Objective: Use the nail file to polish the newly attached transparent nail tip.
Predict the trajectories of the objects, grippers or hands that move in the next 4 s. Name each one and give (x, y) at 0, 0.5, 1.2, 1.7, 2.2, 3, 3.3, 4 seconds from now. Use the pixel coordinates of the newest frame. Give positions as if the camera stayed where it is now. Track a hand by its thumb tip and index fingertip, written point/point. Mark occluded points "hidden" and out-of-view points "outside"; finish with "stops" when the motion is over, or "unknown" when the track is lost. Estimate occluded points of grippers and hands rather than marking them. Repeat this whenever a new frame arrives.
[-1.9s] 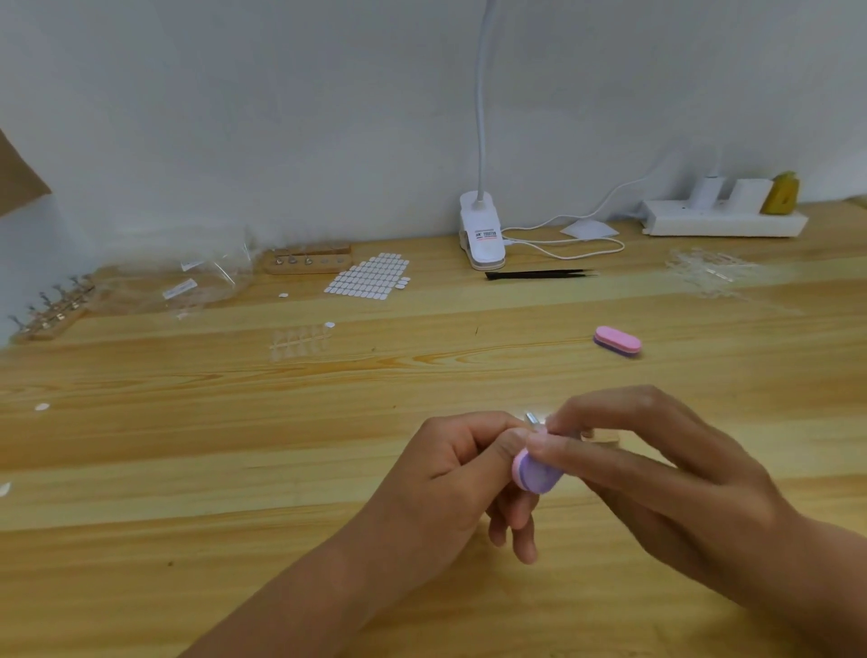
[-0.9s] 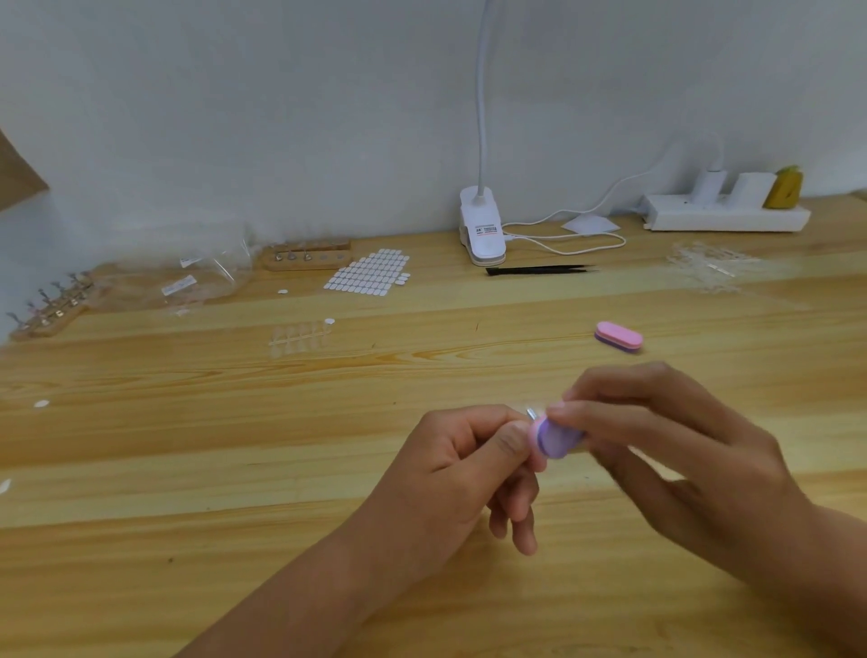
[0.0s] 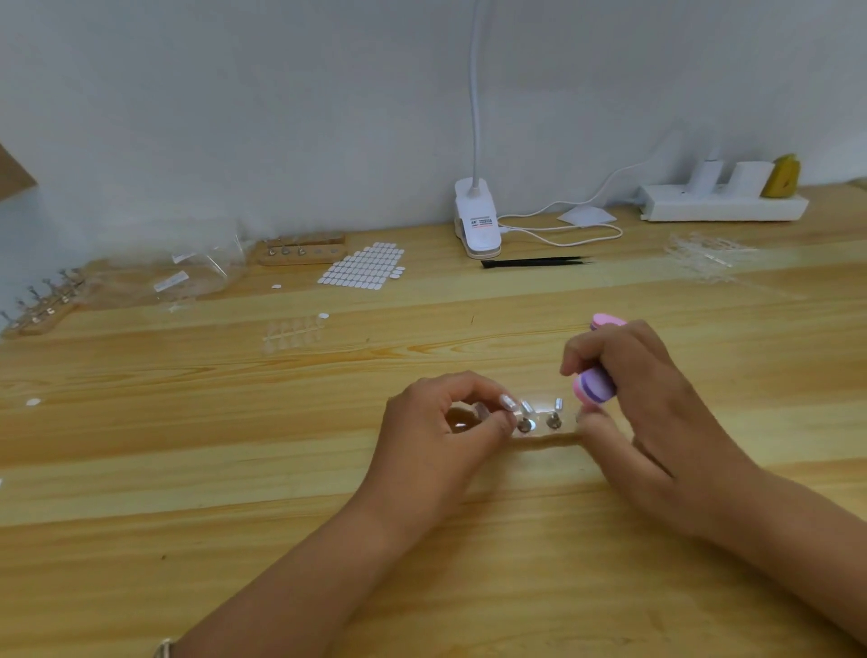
pink and purple nail buffer: (593, 387) (570, 408) (571, 415) (594, 398) (556, 409) (552, 400) (548, 405) (550, 411)
clear nail tip on metal peg: (509, 406) (511, 416) (505, 425) stops
clear nail tip on metal peg: (481, 412) (481, 412) (481, 416) (482, 406) (527, 400) (533, 426) (534, 431) (535, 435)
left hand: (514, 417)/(521, 414) (523, 416)/(527, 415) (497, 429)/(504, 390) (492, 406)/(492, 398) (542, 427)/(542, 364) (545, 447)/(553, 386) stops
right hand: (582, 399)/(559, 383) (532, 411)/(529, 397) (538, 408)/(533, 391) (589, 412)/(552, 381) (561, 416)/(538, 385) (571, 403)/(563, 374) (568, 407)/(556, 374) (576, 412)/(560, 387)

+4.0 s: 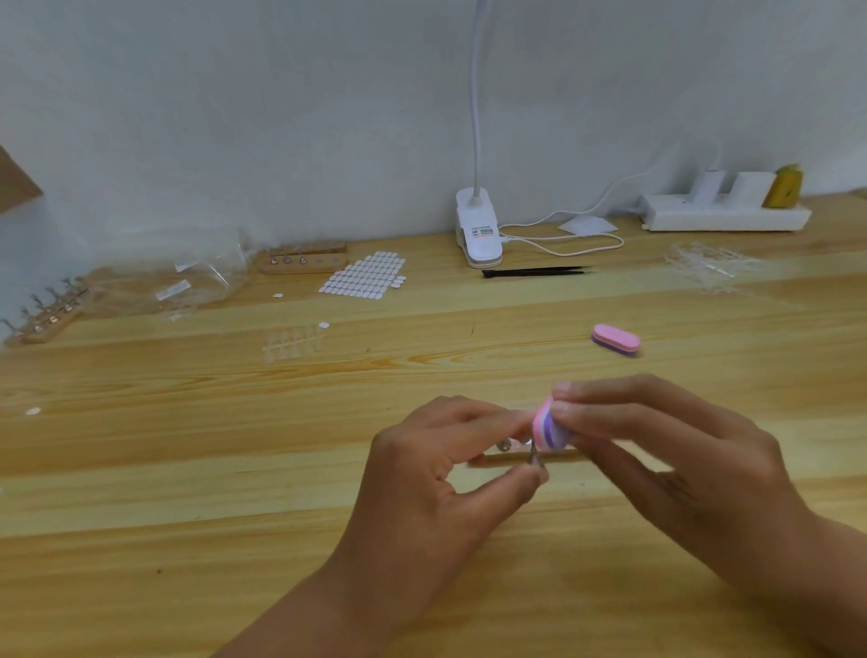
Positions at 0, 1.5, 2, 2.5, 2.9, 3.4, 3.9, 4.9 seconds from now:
pink and purple nail buffer: (550, 426) (558, 405) (565, 419) (561, 433) (576, 393) (540, 441) (560, 410) (555, 440)
clear nail tip on metal peg: (534, 452) (524, 437) (545, 451) (525, 423) (511, 404) (519, 420) (517, 417) hidden
left hand: (546, 464)/(556, 402) (528, 452)/(525, 393) (553, 468)/(558, 395) (559, 460)/(558, 396) (503, 428)/(531, 390) (539, 440)/(546, 429) (519, 422)/(538, 421) (522, 428)/(552, 435)
right hand: (576, 428)/(559, 402) (576, 409)/(561, 386) (587, 414)/(578, 388) (583, 426)/(577, 401) (588, 402)/(583, 381) (565, 434)/(553, 407) (582, 411)/(567, 391) (584, 432)/(538, 413)

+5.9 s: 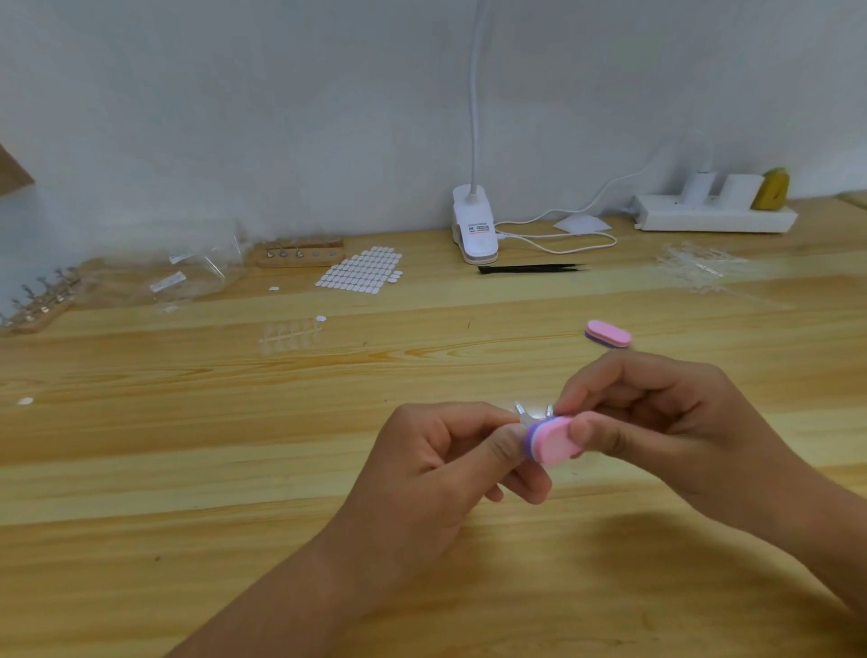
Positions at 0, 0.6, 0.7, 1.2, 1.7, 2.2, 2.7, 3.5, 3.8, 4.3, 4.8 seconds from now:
pink and purple nail buffer: (554, 440) (569, 434) (547, 456) (555, 432) (563, 422) (558, 422) (554, 449) (559, 437) (553, 452) (562, 441) (580, 415)
clear nail tip on metal peg: hidden (532, 431) (531, 428) (523, 414) (521, 410) (518, 414) (532, 434) stops
left hand: (525, 426)/(550, 440) (522, 428)/(545, 449) (533, 429)/(550, 448) (527, 420)/(544, 435) (522, 419)/(538, 427) (514, 415)/(532, 437) (540, 447)/(557, 436) (521, 441)/(545, 456) (523, 440)/(549, 461) (521, 438)/(549, 460) (514, 430)/(540, 466)
right hand: (577, 423)/(567, 417) (596, 426)/(586, 410) (578, 440)/(571, 427) (576, 413)/(573, 411) (583, 411)/(576, 399) (599, 423)/(578, 394) (584, 452)/(556, 407) (585, 433)/(561, 403) (574, 438)/(556, 409) (588, 428)/(563, 401) (606, 402)/(585, 373)

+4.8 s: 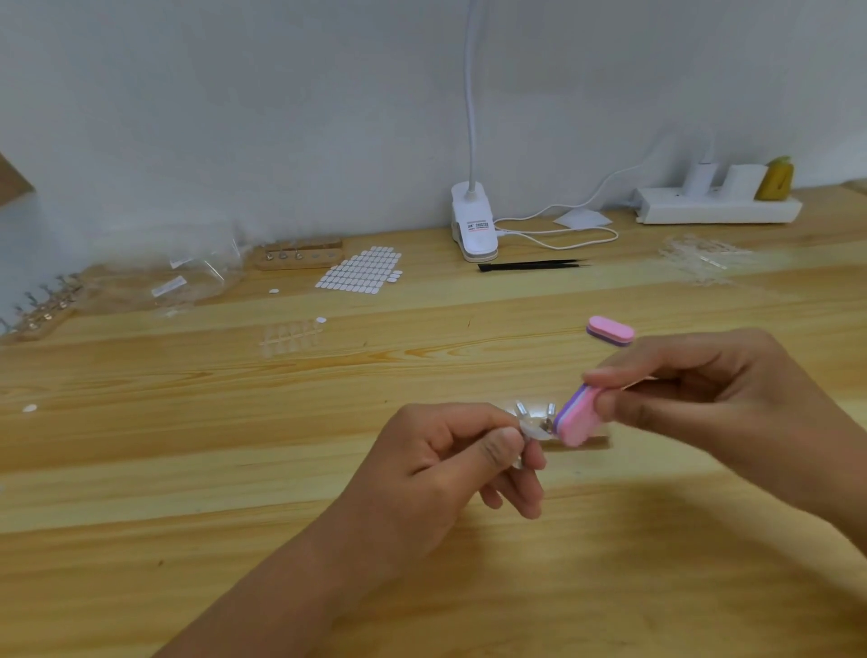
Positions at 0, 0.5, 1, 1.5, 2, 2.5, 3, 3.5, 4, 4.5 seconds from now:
pink and purple nail buffer: (580, 414) (562, 455) (548, 466) (549, 457) (568, 448) (551, 475) (575, 380) (540, 423) (574, 379) (553, 392)
clear nail tip on metal peg: (534, 433) (534, 439) (528, 432) (529, 428) (534, 438) (532, 437) (522, 413) (522, 416) (522, 420) (541, 432)
left hand: (513, 429)/(541, 465) (524, 437)/(538, 490) (523, 431)/(537, 477) (523, 427)/(532, 478) (526, 435)/(534, 487) (529, 434)/(538, 486) (525, 442)/(540, 451) (553, 451)/(560, 446) (544, 442)/(550, 445) (561, 463)/(570, 468)
right hand: (606, 400)/(584, 371) (600, 451)/(565, 422) (576, 458)/(546, 428) (574, 455)/(552, 424) (602, 442)/(571, 411) (583, 472)/(559, 437) (614, 372)/(579, 347) (573, 416)/(551, 394) (613, 392)/(584, 364) (581, 397)/(568, 379)

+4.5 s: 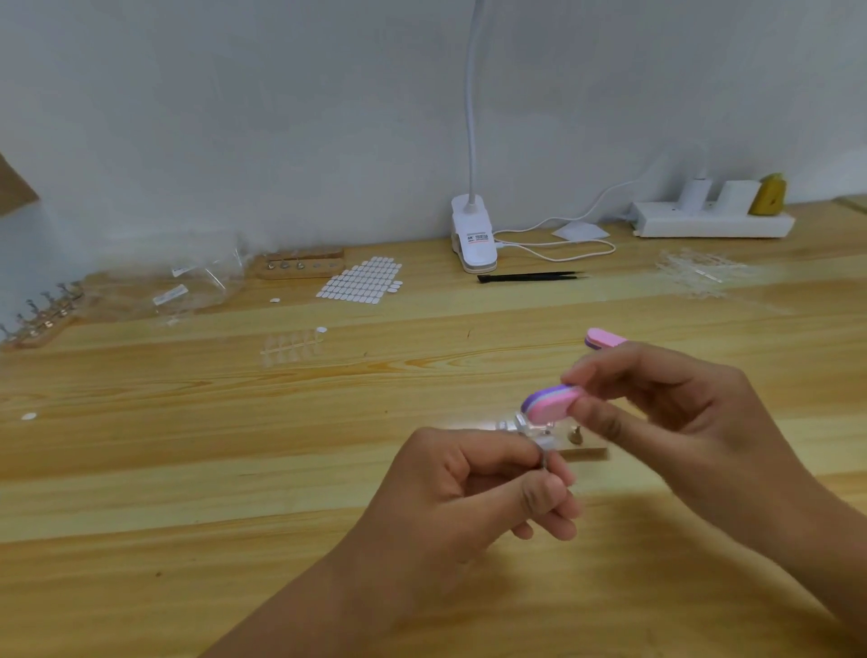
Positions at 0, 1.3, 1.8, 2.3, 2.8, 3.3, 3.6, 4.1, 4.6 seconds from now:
pink and purple nail buffer: (553, 404) (559, 447) (589, 377) (553, 442) (566, 427) (557, 406) (540, 415) (553, 430) (566, 413)
clear nail tip on metal peg: (540, 444) (528, 448) (508, 417) (523, 428) (521, 427) (526, 433) (530, 442) (519, 425) (519, 425)
left hand: (561, 475)/(569, 480) (521, 453)/(537, 504) (521, 429)/(536, 443) (520, 438)/(534, 486) (514, 436)/(527, 484) (522, 435)/(527, 485) (531, 437)/(540, 487) (519, 434)/(530, 487) (513, 431)/(525, 483)
right hand: (580, 409)/(567, 391) (572, 436)/(561, 417) (629, 388)/(606, 360) (598, 446)/(567, 412) (600, 430)/(578, 400) (578, 419)/(559, 403) (565, 452)/(557, 418) (574, 429)/(562, 397) (587, 416)/(572, 389)

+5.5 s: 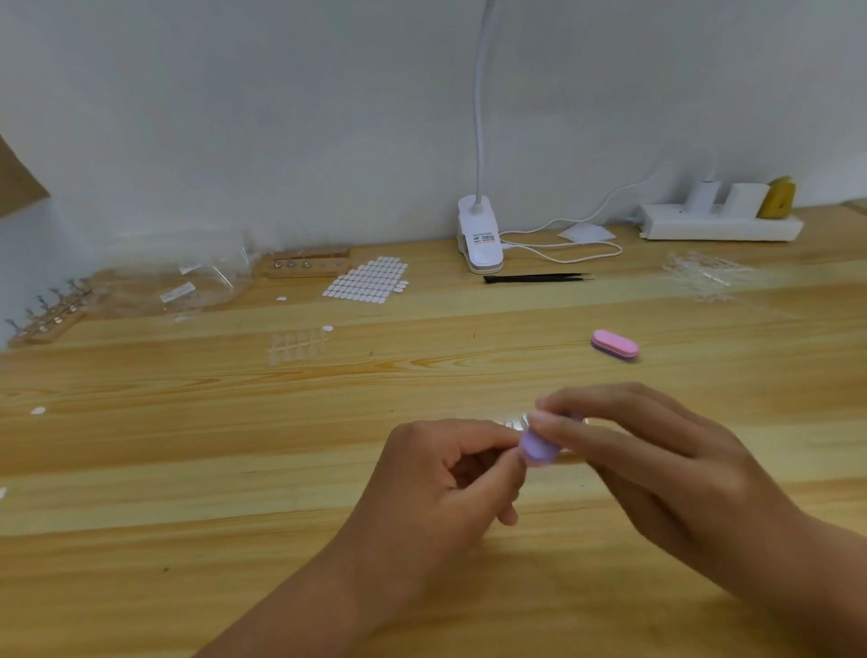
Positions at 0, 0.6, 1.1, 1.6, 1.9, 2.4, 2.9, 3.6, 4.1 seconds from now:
pink and purple nail buffer: (543, 442) (535, 447) (544, 440) (544, 435) (546, 438) (563, 435) (586, 392) (623, 399) hidden
clear nail tip on metal peg: hidden hidden hidden hidden hidden (528, 428) (517, 419) (489, 434) (484, 431)
left hand: (530, 453)/(551, 464) (531, 451)/(548, 439) (536, 450)/(542, 440) (530, 445)/(540, 430) (533, 446)/(540, 433) (522, 432)/(538, 463) (511, 423)/(524, 459) (493, 428)/(498, 430) (489, 444)/(491, 439)
right hand: (590, 437)/(541, 408) (574, 438)/(535, 409) (578, 429)/(544, 400) (578, 431)/(543, 407) (577, 432)/(544, 408) (580, 429)/(569, 407) (602, 395)/(584, 380) (597, 419)/(585, 392) (585, 456)/(579, 443)

